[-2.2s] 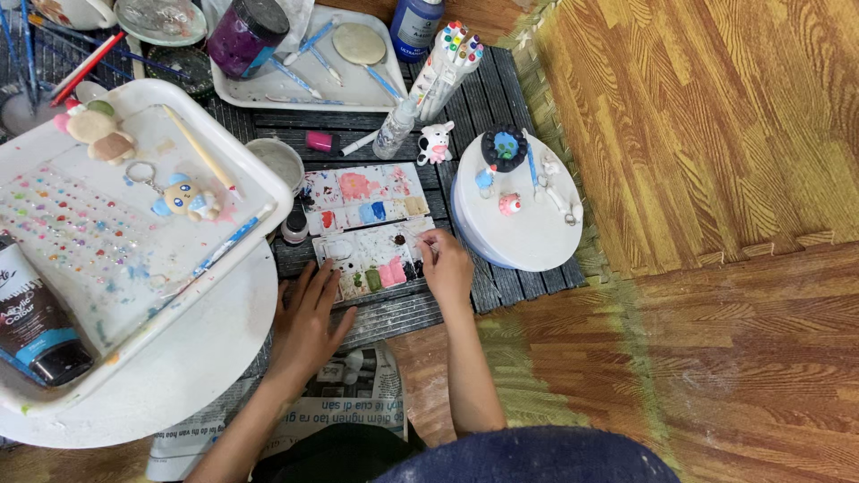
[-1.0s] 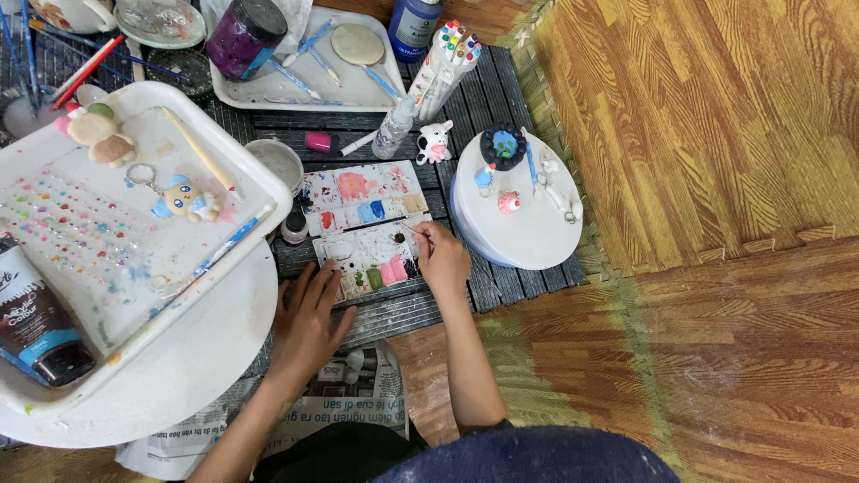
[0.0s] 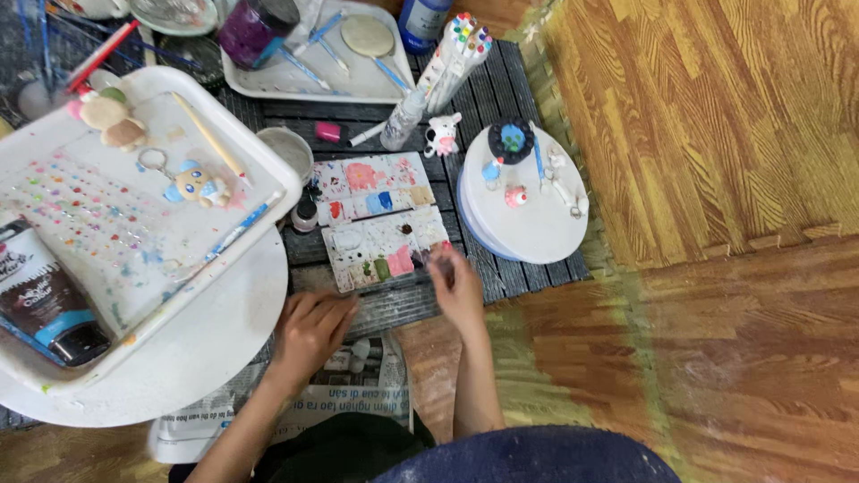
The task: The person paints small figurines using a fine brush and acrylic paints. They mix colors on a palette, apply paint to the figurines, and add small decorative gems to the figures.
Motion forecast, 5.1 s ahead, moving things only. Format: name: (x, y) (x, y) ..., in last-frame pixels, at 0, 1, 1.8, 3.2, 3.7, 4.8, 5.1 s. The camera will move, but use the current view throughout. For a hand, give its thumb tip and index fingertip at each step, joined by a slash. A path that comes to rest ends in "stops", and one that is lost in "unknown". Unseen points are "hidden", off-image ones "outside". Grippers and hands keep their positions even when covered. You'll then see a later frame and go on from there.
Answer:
thin pink tweezers: (429, 258) (397, 300) (410, 171) (400, 174) (381, 182) outside outside
left hand: (354, 309)/(353, 297) (349, 306)/(341, 284) (341, 310)/(335, 289) (340, 311)/(337, 292) (343, 337)/(338, 297) outside outside
right hand: (431, 266)/(433, 258) (380, 307)/(382, 297) (406, 186)/(410, 158) (393, 184)/(410, 181) (373, 193)/(405, 191) outside outside

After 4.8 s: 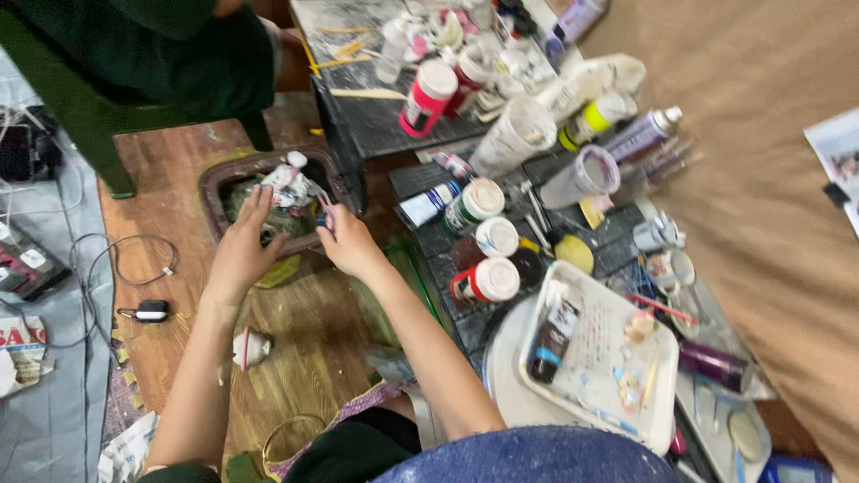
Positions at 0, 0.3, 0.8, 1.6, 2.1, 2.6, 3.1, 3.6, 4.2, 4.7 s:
wooden pointed sculpting stick: (648, 382) (648, 382) (648, 382) (648, 382) (648, 382) (630, 350) (587, 427) (583, 386) (589, 400) (584, 393)
thin pink tweezers: (327, 215) (355, 233) (562, 405) outside (585, 433) (573, 414) (581, 414) (590, 414) stops
left hand: (288, 231)/(271, 179) (294, 220)/(294, 211) (532, 378)/(543, 373) (556, 455)/(571, 447) (516, 401)/(520, 389) (499, 388)/(502, 377) (572, 432)/(589, 424) (574, 380)/(581, 384) (589, 404)/(584, 401) (583, 392)/(580, 393)
right hand: (318, 227)/(327, 212) (340, 248)/(351, 241) (533, 415)/(520, 418) (543, 476)/(554, 470) (587, 458)/(589, 454) (629, 373)/(641, 368) (553, 445)/(548, 428) (558, 451)/(573, 439) (566, 457)/(601, 464) (554, 450)/(587, 453)

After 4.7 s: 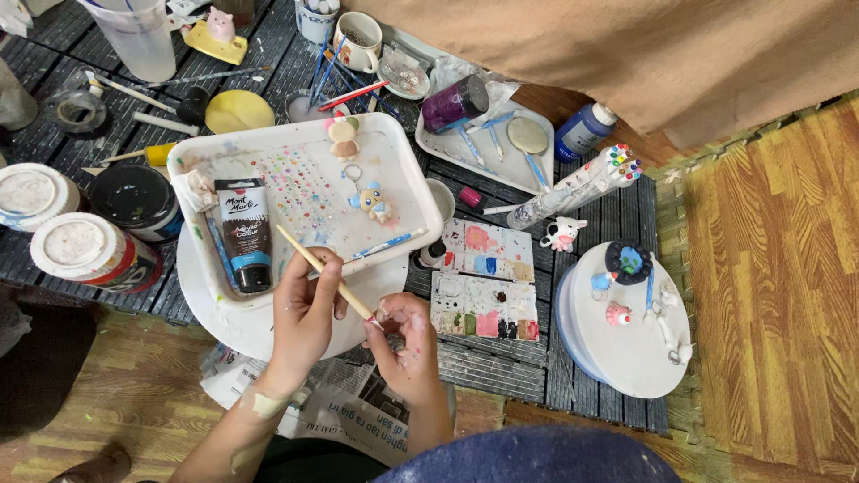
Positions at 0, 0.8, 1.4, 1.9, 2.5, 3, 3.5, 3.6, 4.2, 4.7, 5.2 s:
wooden pointed sculpting stick: (326, 272) (339, 286) (341, 277) (341, 282) (350, 295) (342, 296) (333, 292) (328, 292) (331, 294) (330, 297) (331, 289)
left hand: (335, 267)/(337, 268) (341, 280)/(351, 254) (348, 273)/(355, 242) (345, 276)/(347, 239) (360, 293)/(365, 256) (352, 291)/(357, 259) (353, 291)/(355, 274) (363, 299)/(363, 280) (366, 303)/(364, 293) stops
right hand: (368, 327)/(387, 305) (375, 328)/(403, 306) (379, 323)/(399, 312) (381, 325)/(405, 317) (404, 305)/(429, 299) (411, 303)/(434, 298) (405, 305)/(424, 299) (402, 307)/(421, 301) (385, 318)/(403, 315) (388, 317)/(416, 320) (381, 319)/(412, 302)

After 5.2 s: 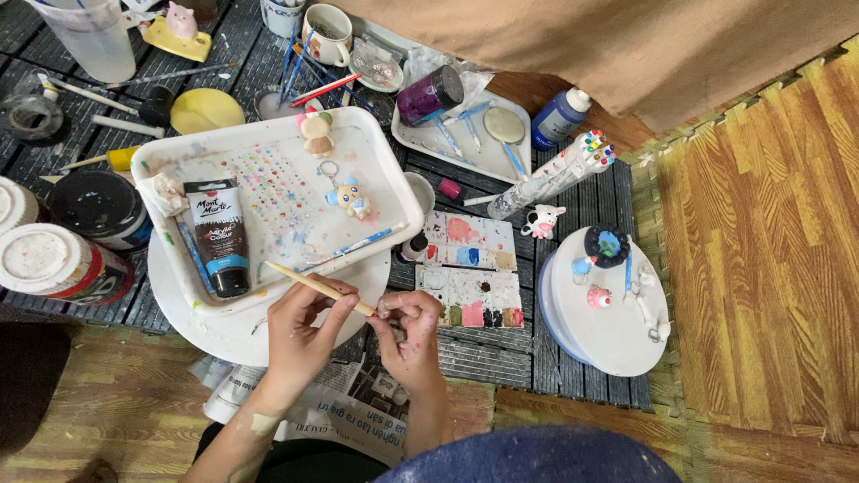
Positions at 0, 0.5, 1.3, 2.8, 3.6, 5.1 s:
wooden pointed sculpting stick: (321, 288) (312, 288) (316, 298) (310, 295) (319, 278) (342, 318)
left hand: (353, 299)/(350, 288) (347, 296)/(345, 289) (360, 302)/(355, 295) (344, 298)/(341, 291) (340, 289)/(349, 291) (367, 318)/(378, 308)
right hand: (372, 317)/(402, 299) (370, 313)/(404, 296) (375, 312)/(409, 283) (371, 309)/(380, 304) (357, 324)/(367, 316) (402, 302)/(403, 295)

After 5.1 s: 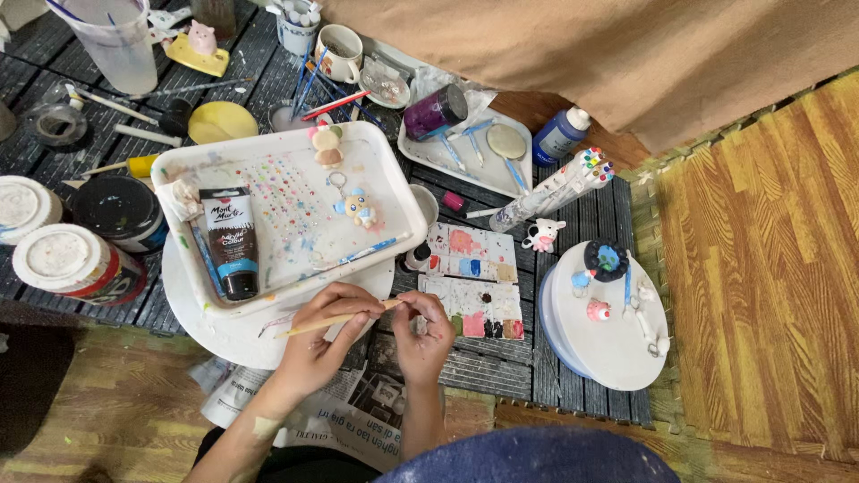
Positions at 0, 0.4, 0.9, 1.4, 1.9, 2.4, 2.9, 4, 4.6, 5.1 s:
wooden pointed sculpting stick: (342, 318) (339, 308) (338, 303) (332, 301) (305, 288) (304, 295) (331, 328) (337, 306) (298, 295) (304, 304)
left hand: (367, 318)/(378, 308) (358, 307)/(369, 300) (354, 302)/(364, 294) (351, 300)/(359, 292) (327, 288)/(335, 283) (333, 295)/(338, 291) (363, 322)/(358, 310) (346, 308)/(367, 312) (314, 295)/(334, 289) (328, 304)/(344, 298)
right hand: (402, 304)/(403, 297) (401, 301)/(401, 296) (396, 300)/(392, 295) (398, 303)/(396, 298) (389, 310)/(388, 308) (379, 313)/(379, 304) (395, 310)/(393, 304) (386, 323)/(381, 324) (370, 344)/(367, 345) (365, 325)/(368, 320)

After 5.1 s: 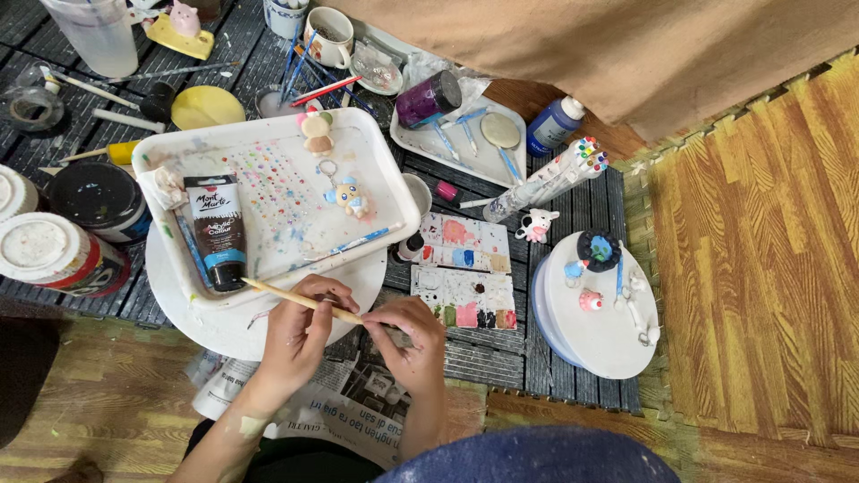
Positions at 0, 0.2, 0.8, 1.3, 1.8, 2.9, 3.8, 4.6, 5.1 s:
wooden pointed sculpting stick: (303, 301) (316, 306) (300, 284) (308, 289) (315, 289) (322, 325) (303, 303) (310, 306) (322, 311)
left hand: (328, 300)/(345, 294) (335, 306)/(354, 298) (314, 286)/(336, 271) (344, 298)/(351, 291) (349, 300)/(351, 294) (362, 311)/(356, 305) (344, 299)/(348, 294) (346, 301)/(352, 295) (350, 307)/(357, 295)
right hand: (366, 321)/(369, 317) (376, 317)/(377, 317) (354, 328)/(361, 313) (365, 321)/(390, 302) (363, 324)/(377, 313) (373, 307)/(380, 305) (375, 307)/(380, 297) (382, 301)/(378, 292) (395, 293)/(391, 290)

